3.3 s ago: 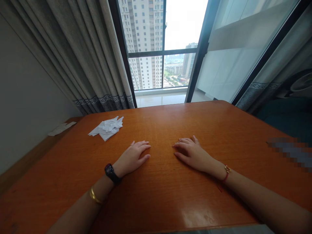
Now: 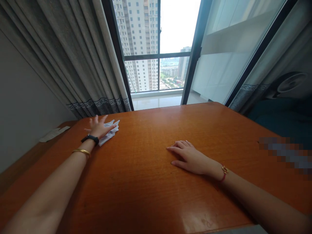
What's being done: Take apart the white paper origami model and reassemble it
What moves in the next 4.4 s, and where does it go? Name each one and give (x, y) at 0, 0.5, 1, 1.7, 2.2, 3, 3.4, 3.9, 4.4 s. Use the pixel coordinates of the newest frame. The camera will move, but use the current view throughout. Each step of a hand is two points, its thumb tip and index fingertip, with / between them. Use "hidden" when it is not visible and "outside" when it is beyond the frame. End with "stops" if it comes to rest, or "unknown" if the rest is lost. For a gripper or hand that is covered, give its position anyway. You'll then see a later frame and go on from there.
white triangular origami pieces: (107, 129) (121, 130) (154, 136) (144, 127) stops
white boat-shaped origami piece: hidden hidden (167, 138) (166, 132) stops
left hand: (117, 123)/(107, 117) (129, 130)/(124, 125) (155, 135)/(154, 129) (148, 138)/(148, 135) (151, 137)/(150, 132) (154, 152)/(154, 145) (157, 150)/(154, 145) (153, 148)/(154, 141) (139, 138)/(138, 136)
right hand: (173, 163)/(167, 150) (173, 162)/(167, 151) (170, 158)/(164, 147) (163, 143)/(163, 138) (170, 143)/(172, 146) (157, 152)/(155, 151) (164, 150)/(159, 148) (157, 160)/(151, 155) (157, 149)/(159, 138)

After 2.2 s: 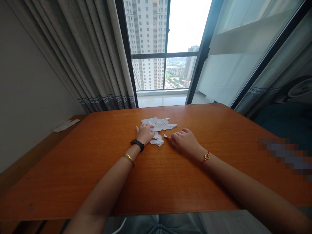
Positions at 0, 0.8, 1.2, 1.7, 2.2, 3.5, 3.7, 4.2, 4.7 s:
left hand: (155, 132)/(155, 128) (158, 143)/(159, 137) (161, 141)/(159, 138) (158, 140)/(159, 134) (146, 131)/(144, 129) (158, 138)/(159, 133) (160, 140)/(162, 135) (161, 142)/(163, 134) (159, 146)/(162, 138)
right hand: (173, 138)/(175, 141) (161, 143)/(159, 143) (167, 142)/(163, 139) (161, 150)/(156, 145) (160, 142)/(163, 133) (164, 139)/(163, 139) (162, 141)/(166, 143) (167, 137)/(169, 139) (167, 141)/(161, 139)

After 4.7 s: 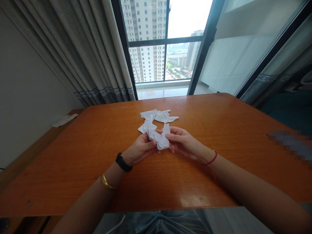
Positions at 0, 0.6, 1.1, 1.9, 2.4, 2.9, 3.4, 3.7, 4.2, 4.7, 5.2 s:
white V-shaped origami pieces: (160, 139) (164, 137) (201, 117) (194, 109) (190, 105) (194, 106) (192, 105) stops
white boat-shaped origami piece: (148, 124) (148, 124) (148, 124) (148, 124) (148, 124) (148, 124) (148, 124) (148, 124) (148, 124) (145, 133) (160, 126)
white square origami piece: (145, 128) (145, 128) (145, 128) (145, 128) (145, 128) (145, 128) (145, 128) (145, 128) (145, 128) (149, 142) (153, 141)
left hand: (158, 141)/(162, 132) (165, 141)/(159, 142) (165, 140)/(162, 141) (157, 146)/(157, 148) (156, 146)/(157, 148) (156, 147)/(156, 149) (156, 149)/(157, 150) (157, 149)/(157, 150) (156, 148)/(157, 150) (148, 143)/(151, 138) (148, 147)/(148, 129)
right hand: (167, 135)/(161, 133) (165, 133)/(169, 133) (202, 114)/(204, 115) unknown

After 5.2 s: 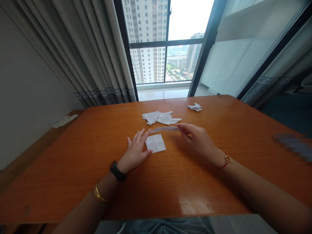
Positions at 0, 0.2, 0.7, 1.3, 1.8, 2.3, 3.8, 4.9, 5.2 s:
white boat-shaped origami piece: (165, 129) (160, 153) (159, 165) (159, 165) (161, 165) (164, 167) (161, 152) (166, 147) (176, 134)
white boat-shaped origami piece: (174, 121) (174, 121) (174, 120) (159, 159) (161, 161) (164, 164) (161, 151) (166, 146) (176, 133)
white boat-shaped origami piece: (168, 114) (168, 114) (168, 114) (168, 114) (165, 113) (173, 109) (161, 149) (166, 145) (176, 132)
white square origami piece: (156, 143) (147, 137) (146, 135) stops
left hand: (150, 149)/(150, 131) (142, 141)/(143, 128) (146, 143)/(148, 135) (142, 136)/(146, 135) (161, 174)/(163, 159) (165, 177)/(168, 159) (157, 156)/(156, 150) (156, 149)/(162, 143) (157, 147)/(159, 136)
right hand: (181, 132)/(174, 129) (178, 149)/(173, 150) (173, 122)/(177, 118) (167, 149)/(172, 147) (167, 116)/(168, 119) (178, 111)/(180, 112) (171, 154)/(167, 151) (172, 144)/(172, 142) (185, 126)/(185, 125)

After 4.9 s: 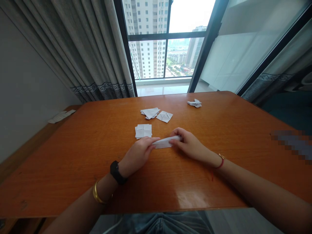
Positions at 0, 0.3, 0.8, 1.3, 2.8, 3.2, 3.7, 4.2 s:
white boat-shaped origami piece: (165, 143) (175, 129) (202, 115) (200, 111) stops
white boat-shaped origami piece: (165, 142) (175, 128) (203, 115) (200, 111) stops
white boat-shaped origami piece: (165, 141) (176, 128) (202, 115) (200, 111) stops
white square origami piece: (164, 116) (164, 116) (164, 116) (164, 116) (164, 139) (167, 147) stops
white square origami piece: (144, 131) (144, 131) (144, 131) (144, 131) (145, 130) (149, 134) (161, 124) (168, 145)
white square origami piece: (142, 132) (142, 132) (142, 132) (142, 132) (144, 132) (148, 135) (148, 136) (151, 138)
left hand: (155, 145)/(161, 140) (156, 143)/(157, 132) (155, 144)/(157, 138) (154, 144)/(158, 138) (142, 134)/(142, 130) (145, 139)/(143, 127) (143, 132)/(142, 126) (147, 134)/(146, 129)
right hand: (171, 141)/(171, 138) (185, 122)/(184, 122) (208, 114)/(210, 114) (206, 111)/(212, 105) (166, 148)/(166, 144) (159, 135)/(159, 131) (166, 120)/(167, 117) (171, 136)/(171, 132)

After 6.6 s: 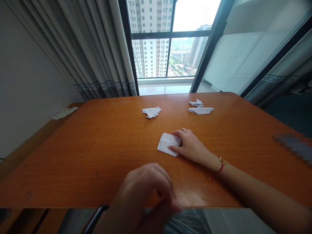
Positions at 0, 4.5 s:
white square origami piece: (169, 146) (211, 122)
white square origami piece: (169, 144) (211, 122)
white square origami piece: (169, 144) (211, 121)
right hand: (170, 146)/(172, 137) (167, 123)/(165, 119)

